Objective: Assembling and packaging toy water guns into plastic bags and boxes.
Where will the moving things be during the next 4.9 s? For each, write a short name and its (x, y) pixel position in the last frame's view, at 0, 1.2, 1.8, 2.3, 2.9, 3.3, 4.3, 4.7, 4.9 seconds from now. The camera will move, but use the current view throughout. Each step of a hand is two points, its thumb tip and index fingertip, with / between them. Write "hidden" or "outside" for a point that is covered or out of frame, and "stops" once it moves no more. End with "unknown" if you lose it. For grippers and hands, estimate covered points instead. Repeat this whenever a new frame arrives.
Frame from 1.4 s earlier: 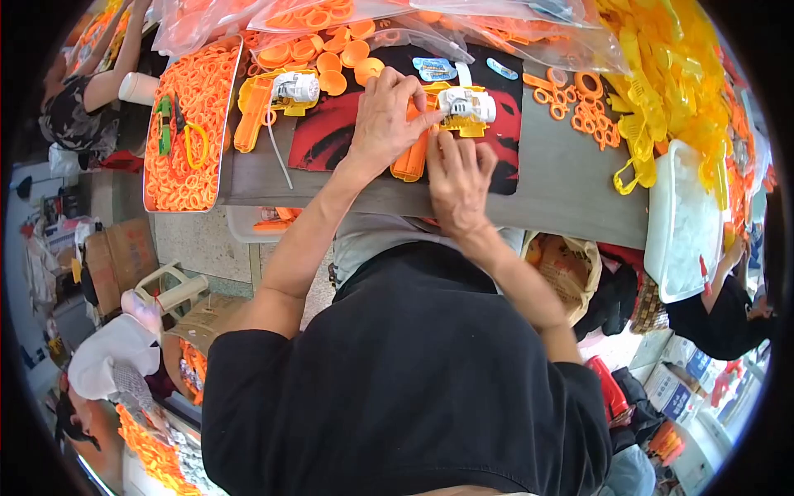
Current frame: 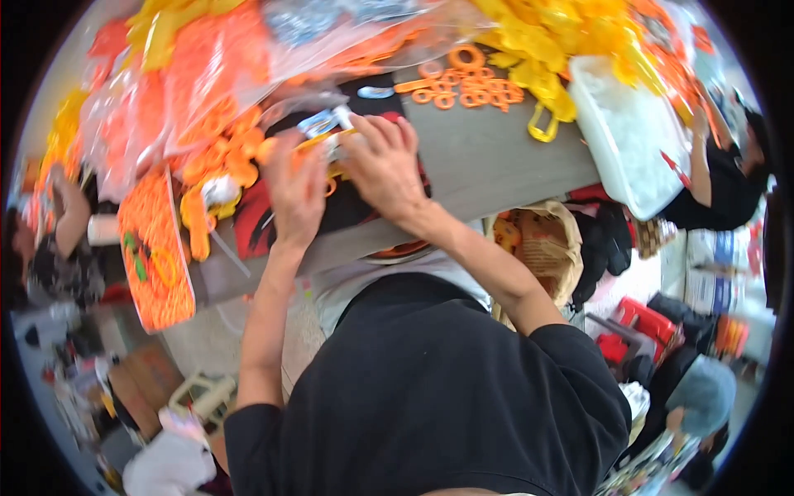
partly assembled yellow and orange toy gun: (323, 149) (495, 95) stops
yellow toy gun shell: hidden hidden hidden hidden hidden (616, 38) (307, 192) stops
white pump mechanism with tube: hidden hidden hidden hidden hidden hidden hidden (259, 292) (250, 307)
left hand: (318, 161)/(315, 141) (372, 149)/(368, 123) (371, 152)/(370, 127) (370, 152)/(368, 129) (372, 152)/(373, 130) (380, 142)/(374, 122) (243, 270)/(236, 262) (252, 273)/(240, 265) (261, 306)/(241, 297)
right hand: (347, 165)/(341, 133) outside (646, 27)/(638, 26) (637, 18)/(634, 14) (648, 31)/(639, 38) (618, 37)/(630, 47) (338, 178)/(327, 154) (336, 168)/(334, 153) (328, 167)/(328, 152)

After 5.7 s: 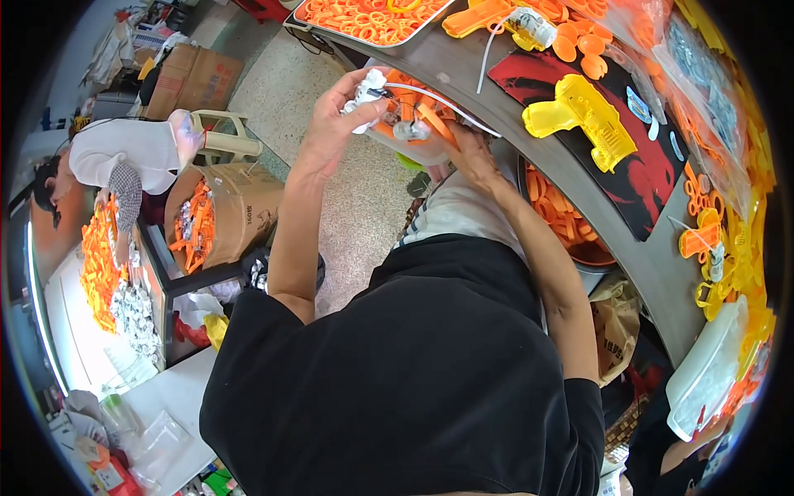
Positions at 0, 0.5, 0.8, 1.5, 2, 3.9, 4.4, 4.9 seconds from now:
yellow toy gun shell: (583, 114) (583, 114) (583, 114) (583, 114) (583, 114) (583, 114) (583, 114) (609, 123)
white pump mechanism with tube: (368, 97) (356, 115) (379, 131) (357, 118) (404, 116) (626, 222) (673, 237) hidden
orange handle insert: (434, 120) (442, 137) (438, 141) (460, 143) hidden (616, 264) (654, 199) (691, 218)
left hand: (382, 104)/(382, 74) (367, 112)/(369, 94) (388, 121)/(388, 113) (363, 114)/(361, 95) (409, 136)/(429, 99) (707, 238)/(726, 186) (703, 138)/(700, 129) (590, 112)/(598, 91)
right hand: (431, 142)/(438, 117) (449, 138)/(458, 151) (441, 134)/(445, 152) (463, 150)/(460, 159) (441, 120)/(427, 106) (689, 205)/(650, 147) (733, 237)/(725, 208) (626, 169)/(626, 165)

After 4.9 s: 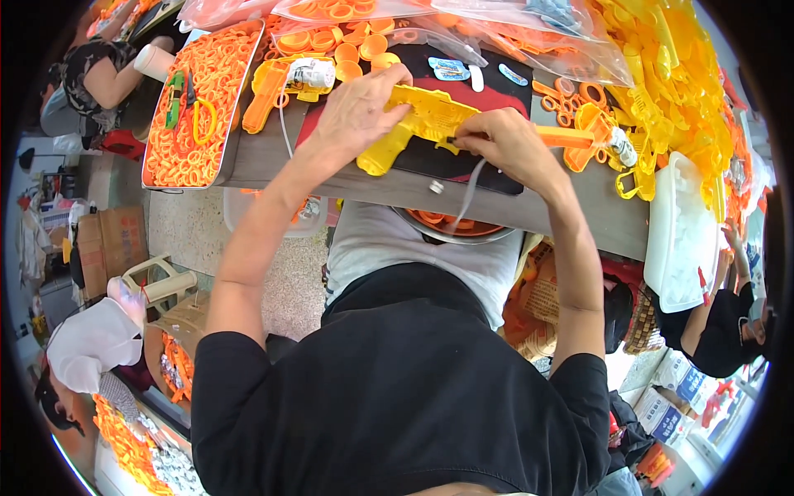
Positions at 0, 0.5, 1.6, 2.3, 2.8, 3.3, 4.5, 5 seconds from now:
yellow toy gun shell: (422, 114) (426, 97) (425, 94) (432, 85) (427, 91) (420, 87) (424, 85) (433, 96)
white pump mechanism with tube: hidden hidden (466, 122) (466, 122) (465, 114) (479, 108) hidden (470, 113)
orange handle insert: (561, 138) (546, 117) (548, 111) (507, 90) (387, 97) (397, 98) (402, 93) (407, 94)
left hand: (405, 113)/(401, 88) (413, 102)/(410, 81) (408, 102)/(404, 81) (421, 97)/(403, 83) (394, 105)/(382, 71) (404, 122)/(387, 70) (408, 113)/(400, 82) (421, 65)/(422, 54)
right hand: (465, 142)/(466, 136) (452, 123)/(457, 121) (472, 94)/(476, 91) (522, 111)/(518, 86) (460, 137)/(465, 106) (429, 127)/(430, 114) (429, 107)/(428, 98) (443, 82)/(443, 80)

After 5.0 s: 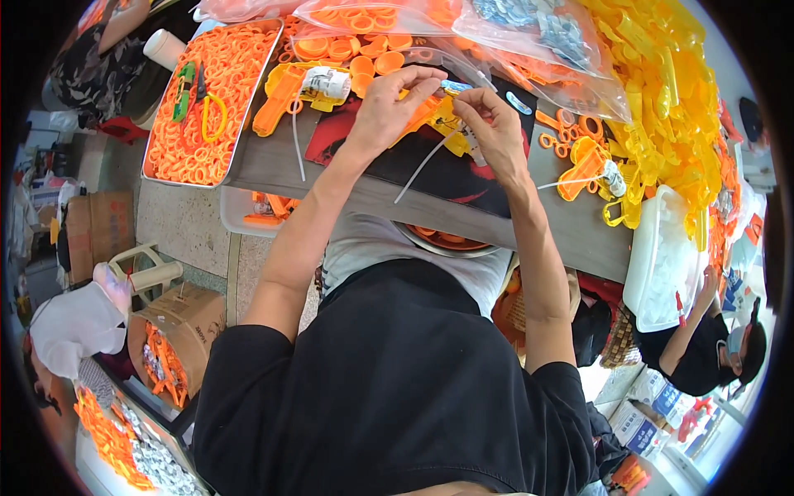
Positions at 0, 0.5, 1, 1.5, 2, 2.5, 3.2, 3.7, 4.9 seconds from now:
yellow toy gun shell: (443, 118) (443, 118) (443, 109) (444, 111) (444, 110) (443, 111) (437, 103) (436, 99) (439, 107)
white pump mechanism with tube: (475, 143) (475, 143) (475, 143) (475, 143) (475, 143) (475, 143) (469, 122) (465, 116) (472, 115)
orange handle insert: (421, 113) (422, 113) (412, 107) (416, 110) (417, 110) (418, 112) (416, 113) (415, 112) (406, 103)
left hand: (437, 87)/(439, 75) (438, 95)/(438, 87) (420, 114)/(410, 84) (422, 122)/(415, 97) (423, 122)/(415, 98) (423, 123)/(416, 99) (423, 124)/(415, 99) (422, 122)/(415, 97) (414, 110)/(410, 90)
right hand: (455, 104)/(455, 102) (451, 96)/(448, 92) (450, 84)/(447, 85) (438, 90)/(442, 96) (438, 91)/(447, 92) (440, 91)/(449, 87) (455, 110)/(446, 98) (451, 114)/(446, 102) (464, 115)/(457, 96)

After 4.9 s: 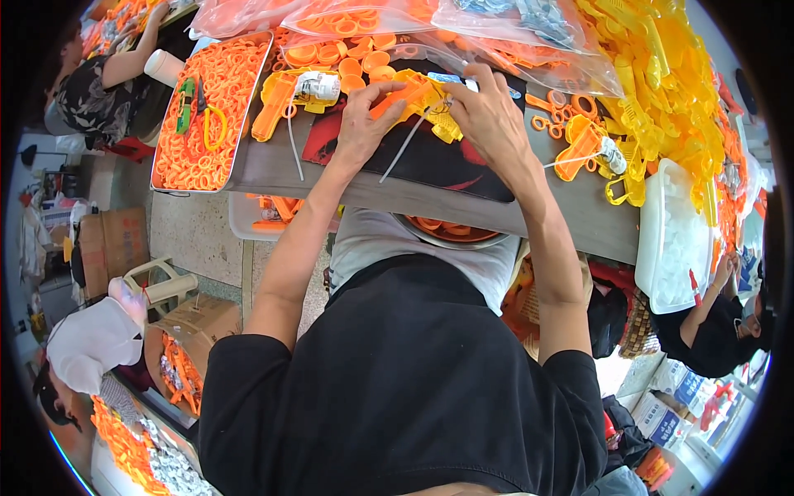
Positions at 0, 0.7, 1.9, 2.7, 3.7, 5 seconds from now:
white pump mechanism with tube: (457, 102) (456, 111) (420, 88) (434, 93) (459, 87) (459, 104)
orange handle insert: (397, 99) (407, 98) (382, 133) (385, 134) (395, 128) (410, 119)
left hand: (405, 106)/(400, 87) (411, 112)/(409, 101) (429, 105)/(431, 75) (422, 102)/(434, 75) (438, 97)/(456, 73) (432, 118)/(412, 100)
right hand: (454, 105)/(445, 87) (452, 131)/(448, 98) (444, 125)/(446, 114) (433, 132)/(460, 86) (443, 117)/(479, 69) (504, 138)/(512, 133)

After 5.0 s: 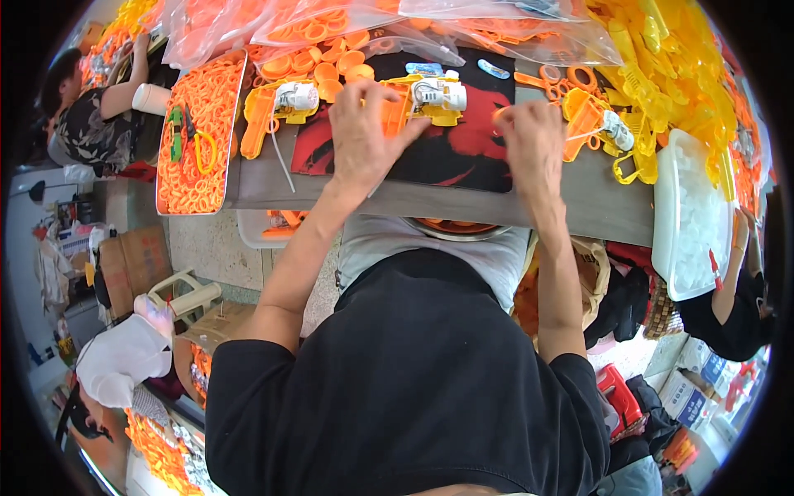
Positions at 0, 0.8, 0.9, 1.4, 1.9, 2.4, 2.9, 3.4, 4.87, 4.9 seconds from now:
yellow toy gun shell: (412, 99) (416, 99) (413, 98) (407, 104) (419, 100) (419, 96) (366, 146) (300, 102) (290, 119) (290, 119)
white pump mechanism with tube: (439, 95) (446, 96) (443, 95) (438, 97) (434, 96) (436, 96) (392, 140) (320, 104) (313, 109) (313, 109)
orange handle insert: (393, 117) (402, 137) (399, 137) (383, 140) (364, 140) (343, 141) (322, 142) hidden (275, 147) (275, 147)
orange ring trigger: (501, 117) (421, 124) (418, 123) (413, 127) hidden hidden hidden hidden hidden hidden
yellow toy gun shell: hidden hidden hidden hidden hidden hidden hidden hidden (614, 42) (586, 51)
left hand: (416, 113)/(393, 97) (414, 106)/(400, 98) (416, 105)/(399, 98) (414, 106)/(404, 85) (423, 113)/(420, 103) (421, 120)/(431, 102) (377, 168)/(377, 127) (307, 125)/(306, 95) (443, 171)/(441, 123) (450, 164)/(440, 115)
right hand: (499, 124)/(507, 118) (423, 138)/(422, 120) (426, 139)/(419, 120) (436, 139)/(428, 109) (444, 119)/(437, 92) (441, 116)/(439, 92) (434, 133)/(432, 98) (497, 118)/(505, 96) (632, 83)/(630, 69) (609, 97)/(607, 82)

